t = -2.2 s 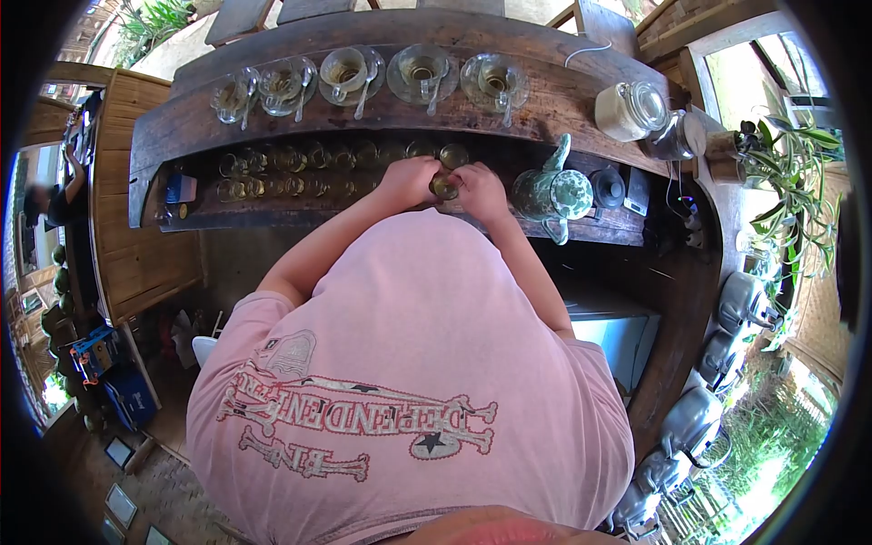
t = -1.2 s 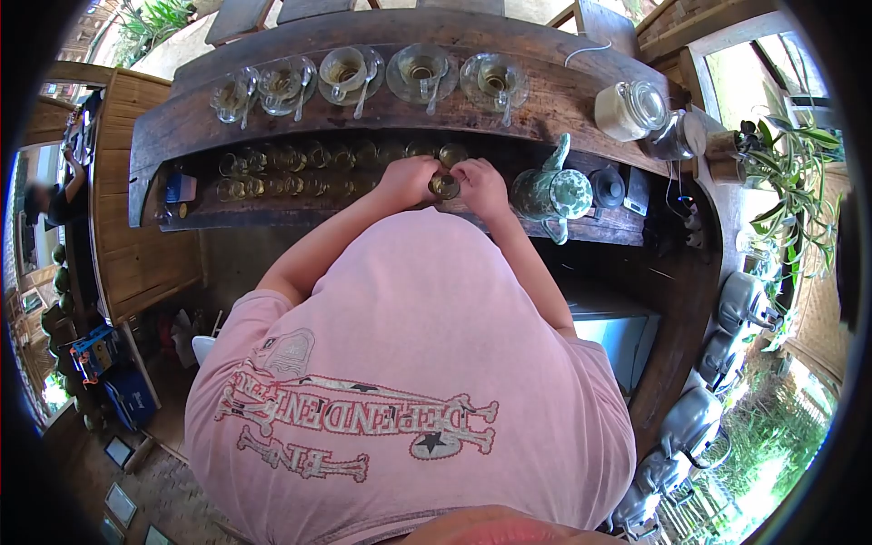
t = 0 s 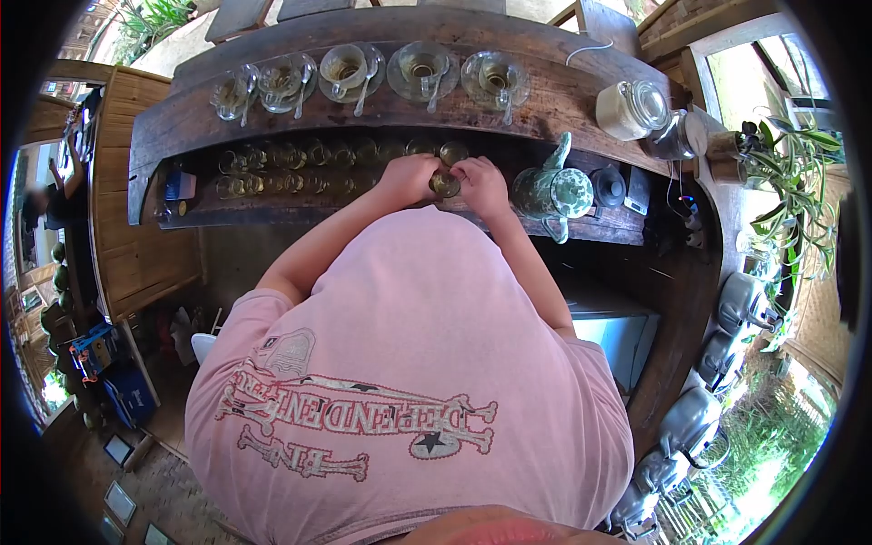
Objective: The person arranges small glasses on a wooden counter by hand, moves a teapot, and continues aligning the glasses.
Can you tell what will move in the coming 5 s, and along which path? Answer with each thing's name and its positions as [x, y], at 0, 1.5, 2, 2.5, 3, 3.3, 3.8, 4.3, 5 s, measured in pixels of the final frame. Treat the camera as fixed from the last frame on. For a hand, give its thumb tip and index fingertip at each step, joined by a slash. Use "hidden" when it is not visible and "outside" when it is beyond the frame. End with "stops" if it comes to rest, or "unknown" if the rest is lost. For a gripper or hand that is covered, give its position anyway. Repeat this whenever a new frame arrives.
small amber drinking glass: [444, 184] [443, 182] [442, 183] [437, 183] [440, 182] [444, 183] [450, 186] [493, 207] [461, 197]
left hand: [436, 192]/[438, 170] [437, 192]/[437, 170] [436, 193]/[437, 171] [435, 192]/[435, 170] [439, 191]/[444, 170] [439, 193]/[446, 170] [440, 198]/[451, 170] [493, 204]/[499, 181] [546, 221]/[563, 194]
right hand: [453, 169]/[456, 168] [455, 178]/[455, 175] [448, 184]/[450, 181] [455, 179]/[458, 177] [450, 188]/[453, 185] [451, 195]/[454, 190] [503, 212]/[505, 206] [477, 209]/[485, 193] [555, 223]/[542, 227]

